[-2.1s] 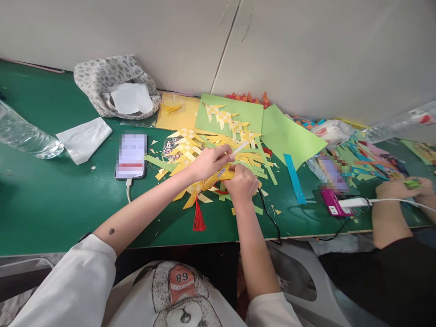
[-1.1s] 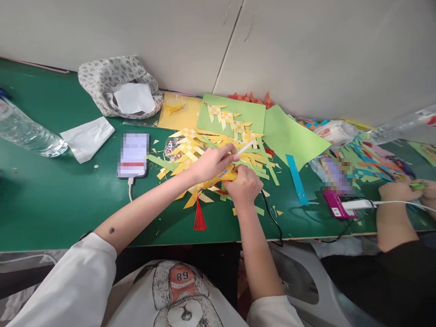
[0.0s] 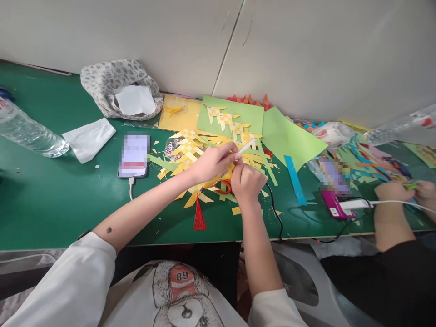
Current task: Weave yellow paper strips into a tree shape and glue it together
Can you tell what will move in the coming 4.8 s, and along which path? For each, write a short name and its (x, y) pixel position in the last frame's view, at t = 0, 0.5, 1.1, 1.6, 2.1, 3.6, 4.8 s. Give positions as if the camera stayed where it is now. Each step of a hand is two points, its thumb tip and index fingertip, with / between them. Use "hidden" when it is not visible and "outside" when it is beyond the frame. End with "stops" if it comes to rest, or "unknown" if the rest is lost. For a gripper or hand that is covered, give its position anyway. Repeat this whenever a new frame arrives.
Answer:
white glue stick: (244, 149) (245, 150) (248, 154) (248, 155) (245, 157) (251, 167) (249, 169)
left hand: (237, 154)/(234, 160) (239, 157)/(236, 164) (241, 161)/(237, 168) (239, 163)/(235, 170) (237, 163)/(234, 168) (198, 223)/(202, 208) (198, 223)/(203, 208)
right hand: (240, 162)/(235, 172) (241, 163)/(234, 175) (245, 163)/(235, 170) (244, 164)/(233, 170) (240, 165)/(232, 174) (242, 175)/(234, 182) (240, 176)/(232, 180)

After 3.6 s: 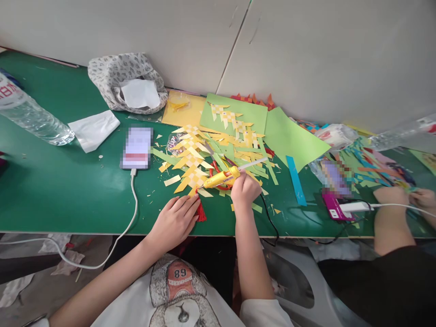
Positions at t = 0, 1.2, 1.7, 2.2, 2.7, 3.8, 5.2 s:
white glue stick: (253, 163) (250, 166) (256, 169) (251, 168) (252, 167) (260, 170) (259, 169)

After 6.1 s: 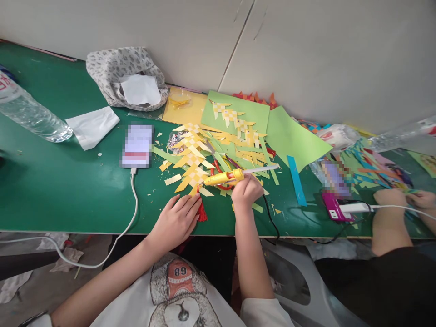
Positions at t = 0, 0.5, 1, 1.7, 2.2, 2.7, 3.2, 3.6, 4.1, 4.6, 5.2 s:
white glue stick: (260, 169) (258, 169) (252, 166) (257, 167) (260, 168) (259, 169) (254, 168) stops
left hand: (198, 215)/(203, 201) (198, 215)/(203, 201) (198, 215)/(203, 201) (198, 216)/(203, 201) (198, 215)/(203, 201) (198, 215)/(203, 200) (198, 215)/(203, 201) (196, 197)/(198, 189) (196, 180)/(196, 182) stops

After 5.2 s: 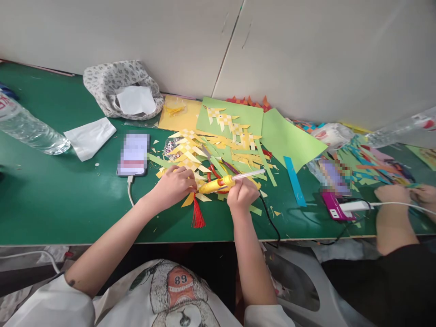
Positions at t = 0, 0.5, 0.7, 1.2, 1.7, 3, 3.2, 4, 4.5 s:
left hand: (194, 186)/(194, 189) (195, 185)/(193, 188) (195, 187)/(193, 190) (194, 185)/(192, 187) (164, 183)/(165, 183) (153, 195)/(152, 196) (154, 191)/(157, 184) (155, 182)/(165, 174) (155, 176)/(157, 166)

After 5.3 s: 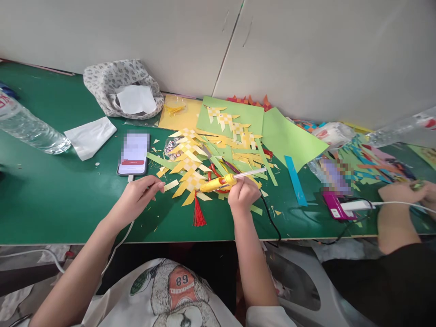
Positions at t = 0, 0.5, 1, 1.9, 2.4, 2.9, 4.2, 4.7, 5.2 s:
yellow hot glue gun: (222, 183) (222, 182) (222, 181) (222, 182) (222, 182) (222, 182) (225, 181) (221, 181) (229, 176)
white glue stick: (250, 173) (250, 173) (249, 172) (249, 172) (249, 172) (249, 172) (254, 171) (249, 170) (260, 166)
left hand: (163, 184)/(162, 192) (164, 187)/(167, 181) (128, 180)/(126, 174) (130, 180)/(131, 174) (150, 176)/(165, 160) (149, 167)/(164, 157) (186, 206)/(193, 200) stops

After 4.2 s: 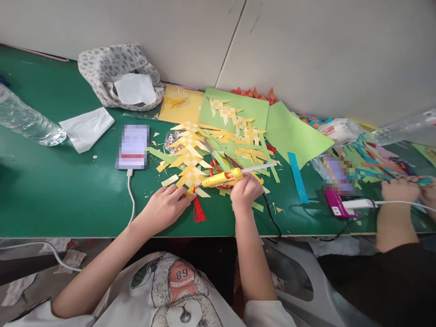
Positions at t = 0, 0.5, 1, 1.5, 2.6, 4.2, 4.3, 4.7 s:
yellow hot glue gun: (227, 177) (223, 177) (231, 172) (243, 166) (252, 178) (243, 173) (241, 173) (248, 174)
left hand: (187, 202)/(194, 196) (187, 202)/(194, 195) (187, 202)/(194, 196) (187, 203)/(195, 195) (167, 178)/(184, 157) (165, 157)/(172, 144) (162, 163)/(168, 140) (152, 165)/(159, 135)
right hand: (246, 173)/(235, 176) (243, 172)/(233, 176) (250, 168)/(237, 176) (241, 172)/(242, 173) (195, 152)/(198, 126) (245, 176)/(243, 168) (242, 179)/(241, 169) (241, 186)/(249, 177)

